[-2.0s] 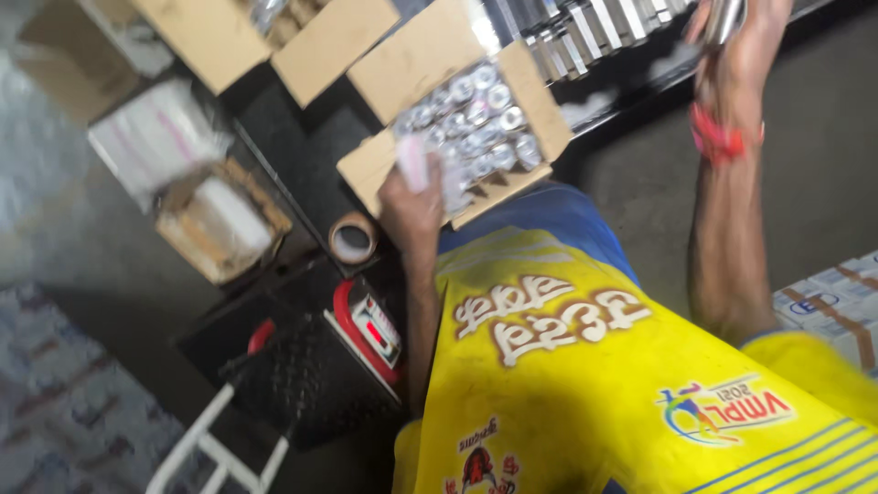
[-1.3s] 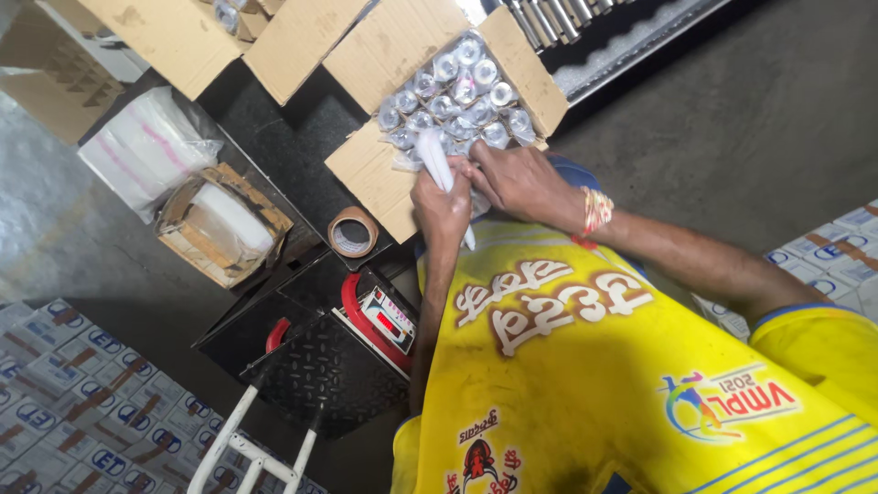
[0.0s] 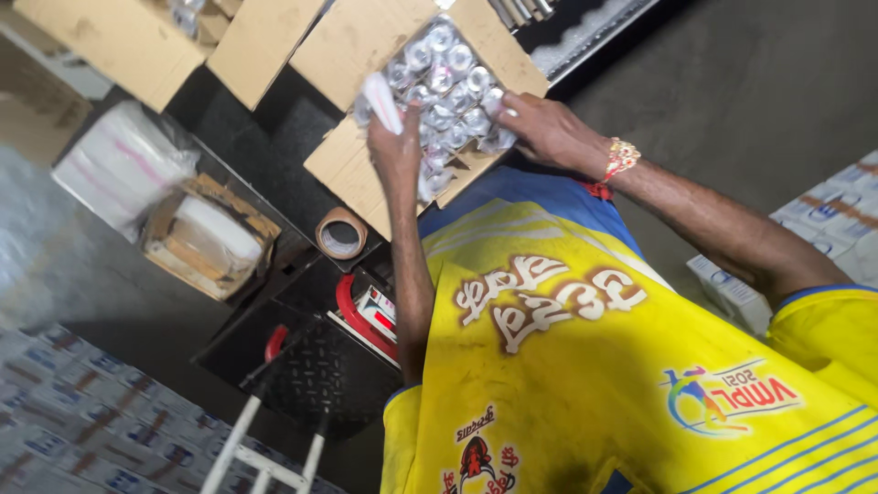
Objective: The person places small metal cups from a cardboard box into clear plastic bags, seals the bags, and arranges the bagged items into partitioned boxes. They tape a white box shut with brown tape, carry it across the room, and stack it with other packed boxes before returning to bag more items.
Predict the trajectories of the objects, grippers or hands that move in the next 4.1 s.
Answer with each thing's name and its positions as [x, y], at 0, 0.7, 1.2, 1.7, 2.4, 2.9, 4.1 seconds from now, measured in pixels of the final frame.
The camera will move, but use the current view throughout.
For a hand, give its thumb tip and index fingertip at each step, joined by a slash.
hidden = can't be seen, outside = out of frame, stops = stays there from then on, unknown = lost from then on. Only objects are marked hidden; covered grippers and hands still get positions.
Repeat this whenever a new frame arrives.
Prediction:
bundle of clear plastic bags: [384, 107] [494, 132] [479, 124] [482, 136] [480, 145] [465, 179] [472, 120]
small metal cup: hidden [543, 105] [504, 106] hidden hidden hidden hidden
left hand: [415, 105]/[408, 117] [512, 145]/[492, 137] [501, 133]/[491, 145] [512, 133]/[501, 156] [535, 122]/[542, 129] [516, 136]/[503, 156] [475, 104]/[483, 95]
right hand: [511, 140]/[501, 115] [538, 94]/[544, 89] [516, 128]/[490, 99] [523, 97]/[528, 66] [516, 79]/[519, 58] [462, 63]/[478, 30] [531, 21]/[530, 21]

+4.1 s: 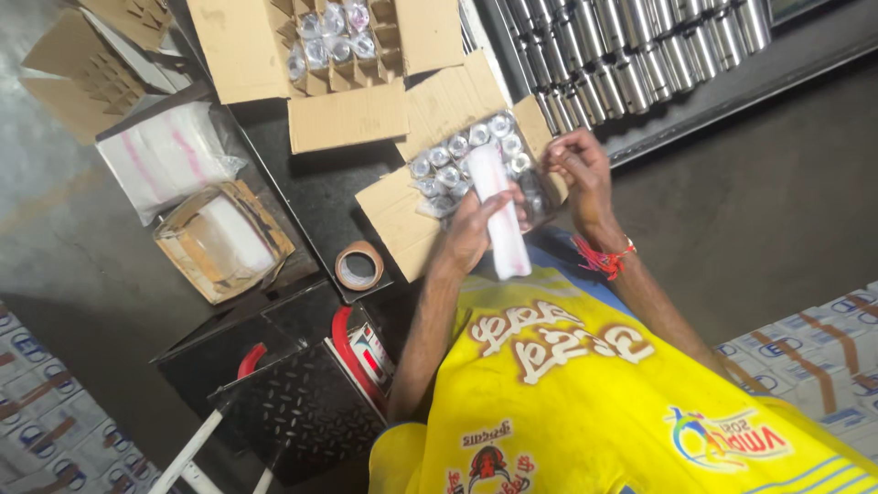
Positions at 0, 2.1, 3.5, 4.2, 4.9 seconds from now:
bundle of clear plastic bags: [498, 210] [428, 202] [520, 256] [486, 233] [455, 241]
small metal cup: hidden [659, 14] [538, 211] [514, 218] hidden
left hand: [505, 198]/[511, 193] [454, 192]/[438, 194] [531, 270]/[537, 256] [501, 235]/[499, 245] [471, 228]/[470, 225]
right hand: [560, 150]/[559, 150] [656, 21]/[663, 7] [535, 215]/[526, 210] [522, 230]/[518, 210] [500, 232]/[502, 204]

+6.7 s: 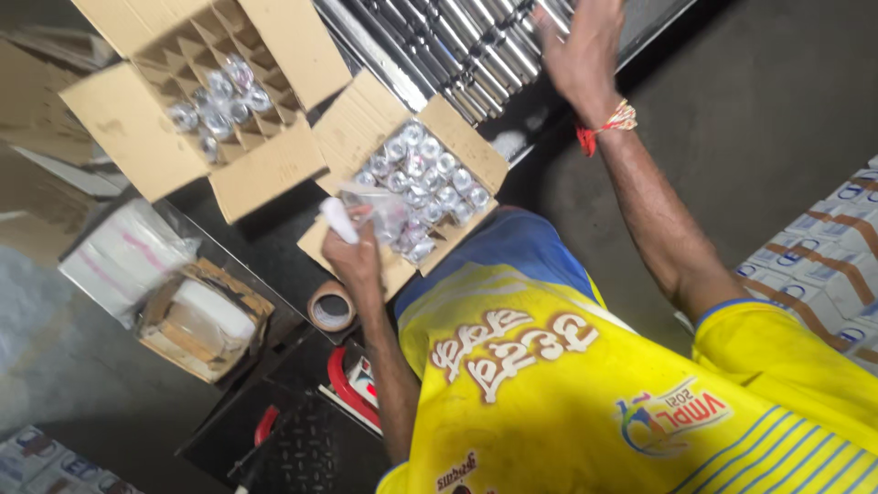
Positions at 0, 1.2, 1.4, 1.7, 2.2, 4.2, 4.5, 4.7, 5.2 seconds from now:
bundle of clear plastic bags: [342, 224] [404, 240] [436, 244] [401, 233] [426, 239] [347, 247] [370, 237] [385, 254] [396, 252]
small metal cup: hidden hidden [457, 193] [472, 227] [450, 219] hidden hidden hidden hidden
small metal cup: hidden hidden hidden hidden hidden hidden hidden [426, 226] [422, 257]
left hand: [367, 218]/[363, 209] [417, 228]/[421, 224] [452, 249]/[455, 244] [429, 244]/[416, 231] [434, 239]/[430, 243] [366, 236]/[363, 228] [381, 223]/[371, 224] [394, 235]/[393, 235] [410, 246]/[404, 242]

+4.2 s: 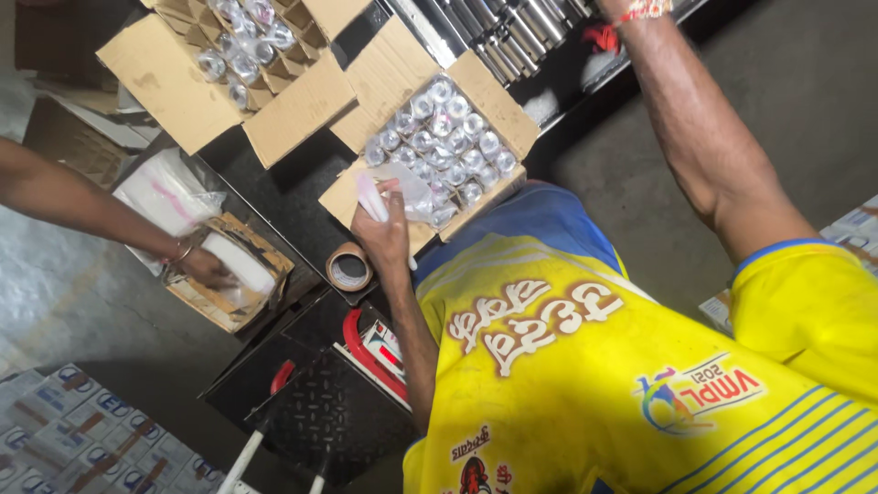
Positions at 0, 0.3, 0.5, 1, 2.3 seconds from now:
bundle of clear plastic bags: [376, 206] [400, 196] [414, 216] [425, 214] [435, 206]
small metal cup: hidden hidden [460, 187] [454, 219] hidden
left hand: [396, 195]/[393, 187] [412, 182]/[402, 182] [425, 196]/[423, 196] [441, 209]/[434, 204] [459, 210]/[448, 200]

